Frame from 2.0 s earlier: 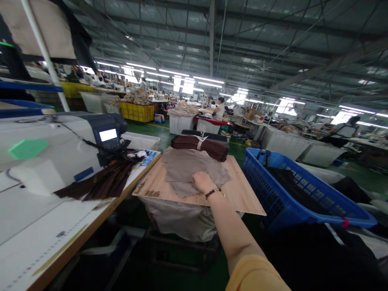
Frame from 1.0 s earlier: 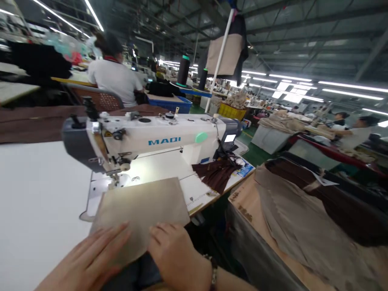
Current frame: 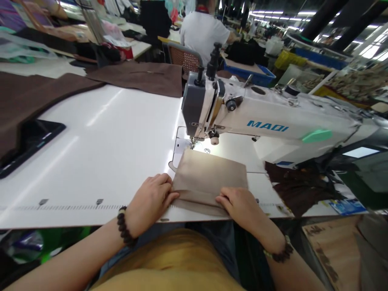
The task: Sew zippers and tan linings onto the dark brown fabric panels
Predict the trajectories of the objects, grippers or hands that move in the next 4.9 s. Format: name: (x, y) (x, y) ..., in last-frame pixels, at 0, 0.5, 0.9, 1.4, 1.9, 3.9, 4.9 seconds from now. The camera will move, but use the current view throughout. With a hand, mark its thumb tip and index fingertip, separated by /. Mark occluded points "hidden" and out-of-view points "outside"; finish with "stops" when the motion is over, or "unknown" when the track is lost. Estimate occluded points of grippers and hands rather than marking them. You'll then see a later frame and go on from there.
tan lining piece: (210, 183) (218, 190) (213, 201) (214, 187) (211, 184) stops
dark brown zipper: hidden hidden hidden hidden hidden (306, 161) (193, 179)
left hand: (176, 191)/(171, 197) (179, 185)/(190, 178) (190, 171)/(197, 166) (187, 157)/(189, 154) (186, 219)/(200, 220) (191, 212)/(196, 194) (186, 206)/(189, 200)
right hand: (218, 196)/(223, 204) (214, 203)/(200, 189) (198, 199)/(191, 173) (195, 178)/(191, 154) (193, 175)/(190, 155) (292, 162)/(286, 155) (200, 177)/(187, 176)

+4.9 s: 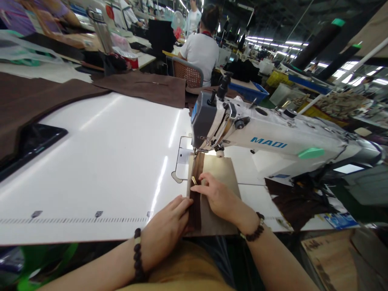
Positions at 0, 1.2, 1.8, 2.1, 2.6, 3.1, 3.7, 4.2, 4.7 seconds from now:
tan lining piece: (215, 194) (220, 209) (219, 209) (219, 210) (219, 204) (216, 199) stops
dark brown zipper: (196, 191) (198, 207) (198, 207) (197, 206) (198, 203) (198, 196) stops
left hand: (188, 219)/(192, 212) (191, 236)/(191, 238) (194, 240)/(194, 233) (190, 183)/(195, 177) (195, 181)/(198, 170) (193, 175)/(196, 165) (200, 239)/(203, 235) (197, 240)/(203, 236) (197, 241)/(202, 236)
right hand: (204, 189)/(190, 188) (201, 187)/(197, 175) unknown

